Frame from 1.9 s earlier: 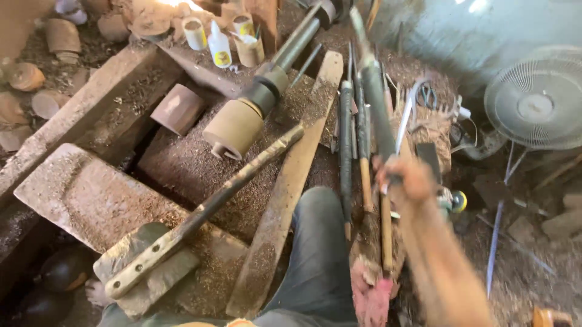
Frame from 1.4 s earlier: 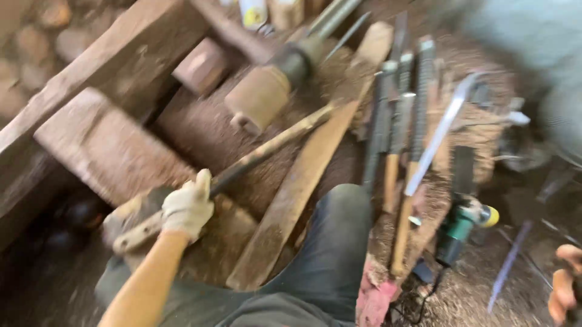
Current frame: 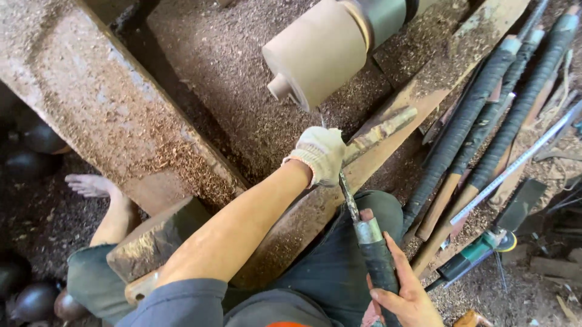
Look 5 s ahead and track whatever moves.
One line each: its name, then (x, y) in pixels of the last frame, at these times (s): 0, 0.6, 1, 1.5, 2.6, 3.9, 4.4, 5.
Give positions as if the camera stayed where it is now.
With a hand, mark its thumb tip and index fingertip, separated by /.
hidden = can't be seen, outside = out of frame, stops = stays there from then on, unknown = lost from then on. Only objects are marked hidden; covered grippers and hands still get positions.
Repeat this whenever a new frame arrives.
turning chisel with black-wrapped handle: (374, 250) (385, 242) (391, 240) (376, 247) (393, 239) (366, 246) (378, 235) (390, 228)
right hand: (372, 293)/(382, 234) (393, 289)/(393, 227) (401, 286)/(400, 226) (376, 293)/(384, 231) (402, 285)/(402, 227) (366, 294)/(378, 232) (386, 282)/(387, 221) (405, 276)/(398, 219)

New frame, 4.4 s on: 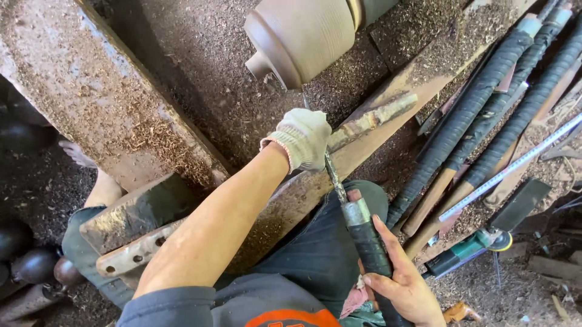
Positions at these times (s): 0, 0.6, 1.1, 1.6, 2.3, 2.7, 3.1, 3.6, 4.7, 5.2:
turning chisel with black-wrapped handle: (362, 233) (376, 226) (381, 221) (377, 224) (351, 243) (358, 240) (369, 232) (377, 226) (347, 244) (348, 240)
left hand: (312, 160)/(309, 148) (316, 162)/(311, 149) (318, 165)/(310, 150) (317, 165)/(311, 151) (314, 168)/(309, 149) (312, 168)/(306, 152) (317, 169)/(308, 152) (320, 168)/(310, 152) (313, 177)/(311, 148) (310, 170)/(304, 149)
right hand: (366, 279)/(374, 218) (386, 275)/(386, 216) (395, 270)/(388, 209) (387, 271)/(384, 210) (347, 290)/(363, 231) (357, 291)/(368, 231) (377, 283)/(376, 221) (390, 274)/(382, 212) (339, 292)/(357, 232) (343, 289)/(357, 229)

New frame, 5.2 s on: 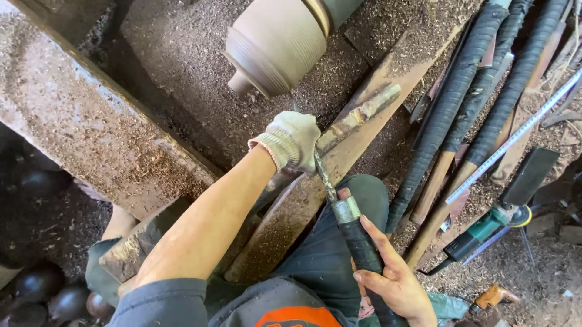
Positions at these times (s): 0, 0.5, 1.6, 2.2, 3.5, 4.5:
turning chisel with black-wrapped handle: (353, 230) (363, 222) (370, 215) (358, 226) (370, 217) (347, 230)
long wooden tool-rest bar with holes: (271, 191) (271, 190) (262, 186) (256, 191) (259, 190) (266, 188)
left hand: (305, 169)/(296, 150) (308, 170)/(295, 151) (309, 172)/(297, 152) (306, 170)/(296, 150) (311, 169)/(301, 150) (305, 166)/(298, 139)
right hand: (356, 278)/(361, 218) (374, 269)/(369, 209) (385, 261)/(379, 203) (367, 274)/(372, 215) (384, 261)/(380, 205) (349, 274)/(362, 222)

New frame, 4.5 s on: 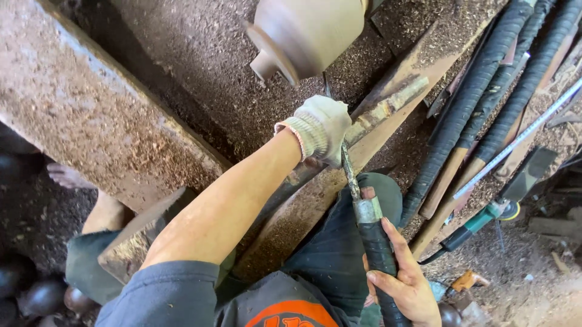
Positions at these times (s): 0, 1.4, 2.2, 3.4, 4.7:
turning chisel with black-wrapped handle: (372, 231) (403, 209) (387, 224) (388, 219) (415, 216)
long wooden tool-rest bar with holes: (289, 183) (280, 182) (285, 184) (288, 179) (279, 175)
left hand: (332, 163)/(326, 134) (339, 162)/(328, 141) (335, 164)/(325, 139) (336, 160)/(325, 135) (348, 133)/(362, 101)
right hand: (370, 274)/(384, 223) (418, 252)/(410, 195) (392, 271)/(398, 214) (397, 266)/(400, 209) (436, 269)/(423, 199)

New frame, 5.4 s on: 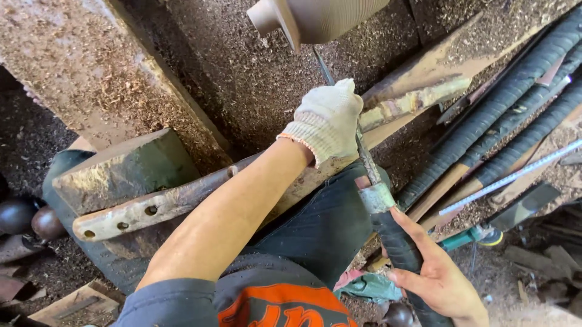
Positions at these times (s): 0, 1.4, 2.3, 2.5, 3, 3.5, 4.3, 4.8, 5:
turning chisel with black-wrapped handle: (386, 220) (389, 215) (369, 225) (364, 225) (397, 233) (368, 232) (341, 235) (350, 231) (350, 231)
long wooden tool-rest bar with holes: (271, 160) (260, 157) (272, 158) (277, 158) (283, 149) (269, 150) (254, 149) (259, 146) (258, 146)
left hand: (347, 135)/(345, 118) (344, 132)/(340, 116) (348, 139)/(349, 116) (349, 141)/(354, 109) (227, 179)/(242, 145) (267, 155)/(291, 137) (321, 139)/(322, 123) stops
right hand: (389, 275)/(394, 212) (399, 269)/(398, 207) (363, 277)/(376, 222) (357, 278)/(374, 222) (412, 286)/(415, 233) (384, 283)/(385, 232) (323, 289)/(353, 231) (337, 287)/(361, 227) (337, 286)/(360, 226)

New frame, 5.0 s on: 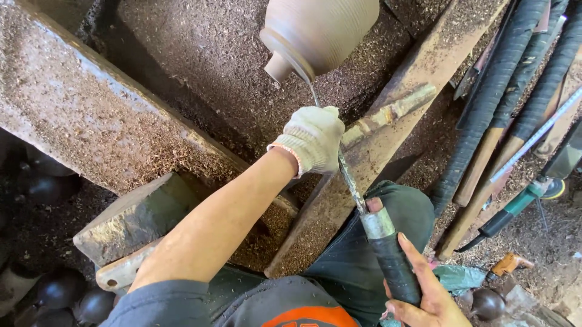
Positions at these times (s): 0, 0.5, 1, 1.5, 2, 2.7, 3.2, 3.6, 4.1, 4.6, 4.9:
turning chisel with black-wrapped handle: (385, 245) (378, 244) (384, 243) (378, 247) (387, 239) (383, 239) (380, 241) (383, 237) (384, 232) (385, 221) (430, 268)
left hand: (328, 157)/(325, 145) (325, 155)/(322, 143) (325, 156)/(321, 144) (328, 159)/(325, 144) (329, 154)/(325, 137) (326, 154)/(323, 140) (327, 157)/(322, 138) (325, 157)/(319, 136) (326, 158)/(321, 136) (322, 160)/(320, 128) (294, 187)/(302, 142)
right hand: (388, 308)/(399, 237) (380, 304)/(393, 238) (390, 308)/(397, 237) (380, 306)/(395, 241) (393, 299)/(401, 232) (387, 303)/(395, 234) (384, 304)/(398, 238) (389, 295)/(399, 231) (396, 291)/(400, 225) (399, 275)/(398, 207) (438, 290)/(443, 256)

